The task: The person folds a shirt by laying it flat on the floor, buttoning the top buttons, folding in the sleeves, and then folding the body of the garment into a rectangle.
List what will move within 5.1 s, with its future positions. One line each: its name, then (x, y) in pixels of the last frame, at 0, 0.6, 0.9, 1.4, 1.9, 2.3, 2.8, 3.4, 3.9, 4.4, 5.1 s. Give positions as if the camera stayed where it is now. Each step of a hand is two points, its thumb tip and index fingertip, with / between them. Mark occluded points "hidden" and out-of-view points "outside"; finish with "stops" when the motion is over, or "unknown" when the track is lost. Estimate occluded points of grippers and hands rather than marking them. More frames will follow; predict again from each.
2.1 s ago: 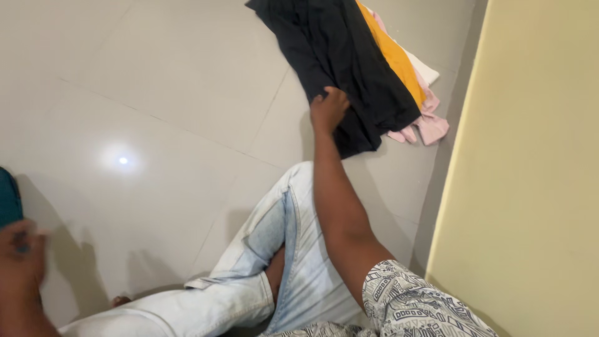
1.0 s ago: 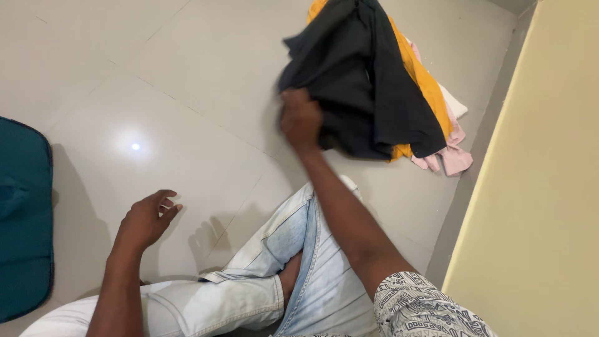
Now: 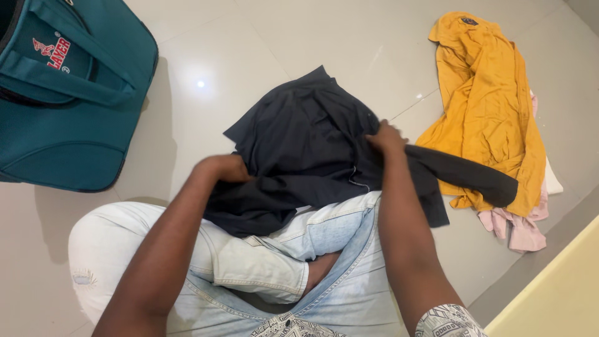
black button-up shirt: (314, 154) (272, 170) (278, 166) (267, 139) (255, 146) (273, 130) (275, 131) (276, 115) (278, 118) (285, 118) (284, 129)
left hand: (248, 180)/(245, 179) (243, 118)/(232, 100) (255, 127)/(252, 119) (178, 105)/(171, 82) (170, 115)/(150, 103) (174, 144)/(169, 141) (186, 131)/(156, 111) (180, 124)/(148, 115) (185, 134)/(157, 103) (153, 118)/(160, 104) (177, 137)/(176, 123)
right hand: (369, 138)/(382, 126) (282, 178)/(282, 168) (310, 162)/(310, 154) (347, 104)/(351, 95) (263, 222)/(247, 210) (361, 140)/(359, 140) (354, 155)/(362, 135) (386, 125)/(400, 119) (380, 133)/(380, 124) (450, 114)/(443, 112) (415, 108)/(413, 113)

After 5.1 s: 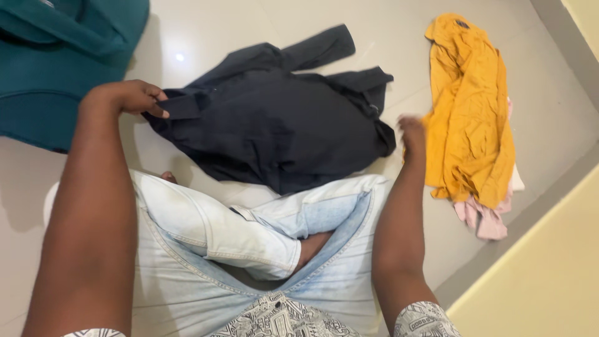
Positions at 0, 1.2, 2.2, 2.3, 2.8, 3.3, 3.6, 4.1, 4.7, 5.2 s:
black button-up shirt: (276, 122) (279, 101) (270, 103) (270, 102) (281, 134) (281, 139) (279, 134) (267, 91) (268, 92) (261, 104)
left hand: (163, 114)/(162, 100) (165, 118)/(158, 108) (161, 114)/(155, 107) (160, 107)/(155, 103) (148, 142)/(147, 142) (242, 85)/(223, 64) (255, 80)/(254, 73) (211, 64)/(190, 38) (182, 134)/(188, 116) (155, 142)/(160, 131)
right hand: (403, 119)/(400, 123) (369, 154)/(370, 152) (394, 113)/(391, 111) (416, 116)/(410, 114) (398, 173)/(399, 177) (360, 126)/(365, 116) (366, 113)/(382, 106) (363, 114)/(384, 112) (370, 142)/(377, 145) (386, 158)/(382, 153)

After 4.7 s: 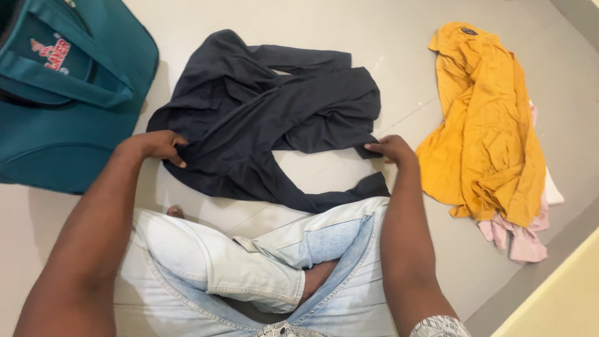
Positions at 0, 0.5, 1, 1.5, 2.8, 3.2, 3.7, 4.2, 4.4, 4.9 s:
black button-up shirt: (260, 114) (253, 128) (263, 130) (263, 123) stops
left hand: (182, 165)/(187, 147) (156, 177)/(161, 164) (202, 95)/(191, 84) (206, 59)/(199, 57) (231, 181)/(236, 171) (231, 173)/(233, 162) (222, 147)/(217, 135) (224, 139)/(224, 128) (226, 143)/(223, 124) (213, 148)/(195, 123)
right hand: (370, 150)/(378, 152) (388, 165)/(383, 160) (366, 117)/(378, 112) (377, 126)/(380, 120) (365, 130)/(369, 141) (357, 142)/(361, 136) (365, 137)/(368, 135) (370, 132)/(371, 125) (371, 133)/(361, 117) (379, 140)/(382, 141)

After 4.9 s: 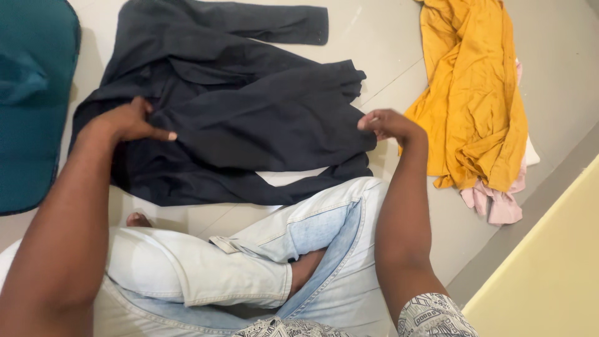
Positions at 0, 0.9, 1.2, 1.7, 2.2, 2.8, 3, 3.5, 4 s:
black button-up shirt: (225, 108) (246, 136) (244, 123) (240, 117) (240, 110) (233, 105) (232, 106) (231, 110) (219, 120)
left hand: (171, 142)/(145, 110) (154, 135)/(148, 121) (146, 59)/(123, 49) (112, 25)/(106, 30) (159, 97)/(145, 65) (91, 78)/(90, 69) (89, 78)/(88, 75) (108, 96)/(108, 93) (156, 141)/(130, 132)
right hand: (361, 124)/(364, 123) (413, 144)/(415, 145) (377, 80)/(382, 83) (370, 66)/(377, 56) (372, 74)/(371, 68) (383, 69)/(383, 61) (382, 69)/(381, 62) (375, 70)/(374, 68) (306, 95)/(306, 87)

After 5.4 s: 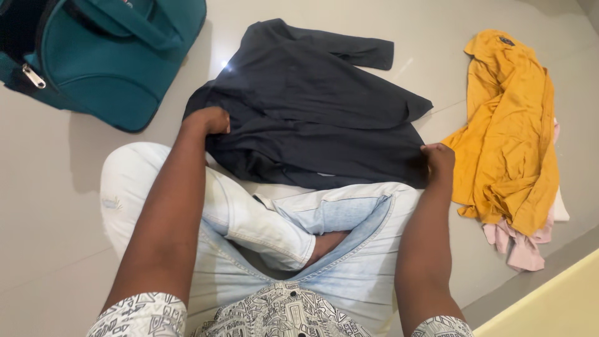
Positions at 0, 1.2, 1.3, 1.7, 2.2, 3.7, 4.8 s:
black button-up shirt: (304, 112) (294, 108) (294, 106) (291, 109) (288, 106) (295, 112) (297, 110)
left hand: (228, 131)/(226, 129) (223, 119)/(220, 114) (230, 122)/(227, 117) (244, 127)/(233, 119) (241, 117)/(228, 111) (246, 111)/(240, 108) (246, 88)/(243, 98)
right hand: (423, 148)/(424, 149) (412, 161)/(416, 167) (417, 164)/(424, 168) (311, 105)/(312, 103) (255, 103)/(258, 100) (252, 100)/(256, 93) (249, 101)/(252, 86)

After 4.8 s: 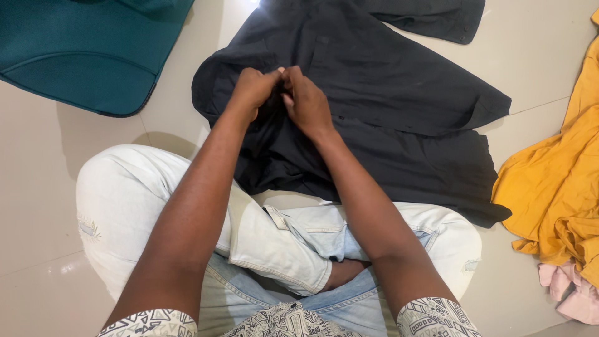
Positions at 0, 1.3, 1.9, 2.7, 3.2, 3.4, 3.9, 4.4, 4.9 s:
left hand: (281, 73)/(277, 85) (282, 82)/(275, 82) (282, 78)/(275, 79) (281, 75)/(275, 82) (297, 93)/(293, 87) (294, 89)/(294, 84) (303, 91)/(304, 88) (312, 102)/(306, 89) (305, 98)/(303, 87)
right hand: (283, 95)/(288, 77) (290, 87)/(299, 80) (291, 83)/(298, 71) (294, 82)/(294, 69) (313, 78)/(314, 74) (316, 83)/(316, 77) (326, 84)/(321, 73) (325, 86)/(324, 71) (321, 94)/(322, 78)

